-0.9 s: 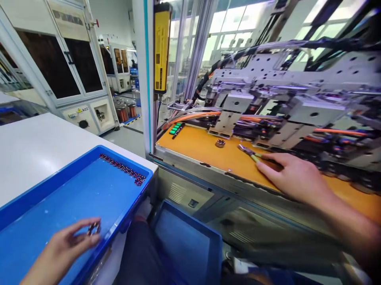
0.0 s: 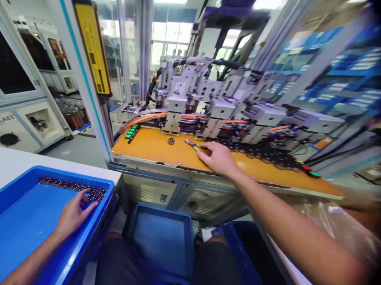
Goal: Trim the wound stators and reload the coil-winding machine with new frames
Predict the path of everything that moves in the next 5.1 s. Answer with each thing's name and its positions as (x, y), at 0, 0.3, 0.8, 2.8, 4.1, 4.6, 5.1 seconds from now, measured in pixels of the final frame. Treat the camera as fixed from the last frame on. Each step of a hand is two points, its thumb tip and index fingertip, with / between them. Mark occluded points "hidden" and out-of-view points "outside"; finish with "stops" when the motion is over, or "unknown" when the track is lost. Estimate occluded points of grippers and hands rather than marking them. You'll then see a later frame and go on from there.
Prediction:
green-and-black wire cutters: (198, 148) (195, 144) (202, 141) (213, 151) stops
copper-wound stator: (171, 141) (171, 141) (173, 134) outside outside outside outside
left hand: (96, 202)/(90, 192) (133, 157)/(125, 145) (185, 137)/(172, 121) unknown
right hand: (197, 152)/(198, 148) (196, 150)/(199, 147) (202, 145)/(204, 140) outside outside outside outside

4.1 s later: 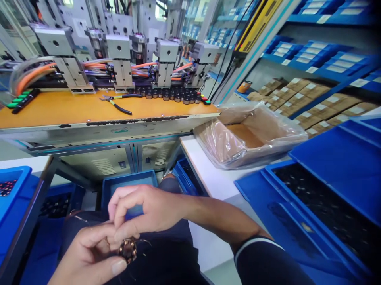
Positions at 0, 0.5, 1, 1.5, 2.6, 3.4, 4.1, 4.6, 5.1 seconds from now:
copper-wound stator: (128, 249) (121, 238) (118, 245) (113, 248) (114, 244) (119, 236) (121, 228) (119, 218) (127, 223)
left hand: (125, 255)/(129, 231) (119, 245)/(122, 228) (116, 257)/(119, 231) (110, 269)/(116, 236) (116, 260)/(117, 234) (85, 271)/(93, 241) (91, 259)/(97, 230) (120, 235)/(110, 224) (124, 231)/(129, 227)
right hand: (114, 242)/(123, 234) (124, 233)/(126, 233) (128, 238)/(128, 245) (125, 245)/(125, 250) (122, 242)/(121, 240) (128, 234)/(127, 236) (131, 227)/(129, 229) (131, 217)/(129, 220) (134, 226)/(130, 230)

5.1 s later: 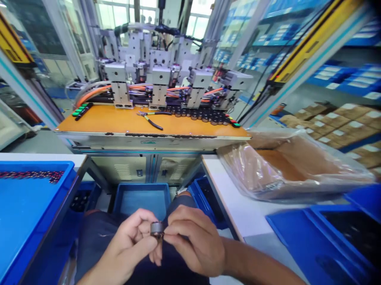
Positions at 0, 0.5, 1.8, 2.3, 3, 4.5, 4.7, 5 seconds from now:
green-and-black wire cutters: (151, 118) (151, 118) (151, 118) (151, 118) (151, 118) (147, 115) (148, 117) (154, 127)
copper-wound stator: (157, 230) (151, 241) (149, 222) (156, 217) (154, 218) hidden (109, 210) (107, 207)
left hand: (156, 236)/(159, 234) (136, 231)/(155, 233) (144, 226)/(139, 215) (155, 233)/(152, 208) (151, 227)/(151, 212) unknown
right hand: (169, 234)/(165, 237) (166, 234)/(161, 243) (155, 244)/(147, 228) (165, 223)/(163, 214) (163, 226)/(161, 225) (147, 123)/(150, 112) (143, 123)/(149, 115) (154, 137)/(155, 126)

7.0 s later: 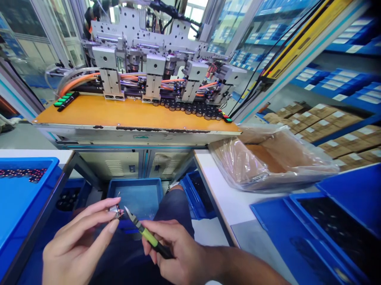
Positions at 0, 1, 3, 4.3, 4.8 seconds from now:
green-and-black wire cutters: (149, 237) (154, 242) (105, 112) (123, 88) hidden
copper-wound stator: (115, 212) (121, 218) hidden hidden hidden
left hand: (113, 224)/(116, 218) (116, 232)/(102, 220) unknown
right hand: (153, 268)/(132, 241) (160, 284)/(139, 228) (111, 117)/(112, 112) (236, 152)/(237, 146) (332, 223)/(326, 221)

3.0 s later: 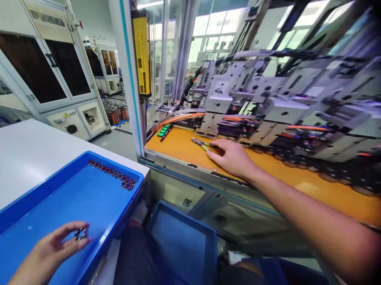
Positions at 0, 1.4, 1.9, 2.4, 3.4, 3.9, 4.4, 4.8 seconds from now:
green-and-black wire cutters: (208, 148) (206, 130) stops

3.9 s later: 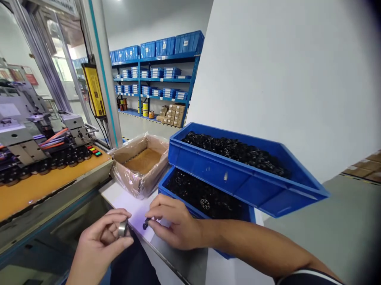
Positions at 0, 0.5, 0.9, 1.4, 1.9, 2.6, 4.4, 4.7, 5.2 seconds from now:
bare steel stator core: (124, 230) (133, 235) (141, 235) (137, 239) (136, 240) (136, 240) (123, 239) (117, 235) (120, 242)
black plastic stator frame: (146, 223) (145, 232) (145, 235) (142, 239) (141, 240) (142, 241) (119, 240) (113, 237) hidden
left hand: (131, 237)/(125, 221) (136, 241)/(132, 229) (150, 243)/(142, 226) (144, 248)/(138, 229) (145, 247)/(137, 229) (147, 246)/(139, 228) (127, 244)/(123, 233) (123, 239)/(117, 231) (128, 247)/(123, 230)
right hand: (149, 221)/(144, 218) (151, 227)/(148, 227) (147, 229)/(142, 227) (144, 245)/(139, 232) (144, 245)/(141, 234) (144, 244)/(141, 233) (193, 147)/(196, 154) (198, 137)/(202, 146) (134, 230)/(132, 228)

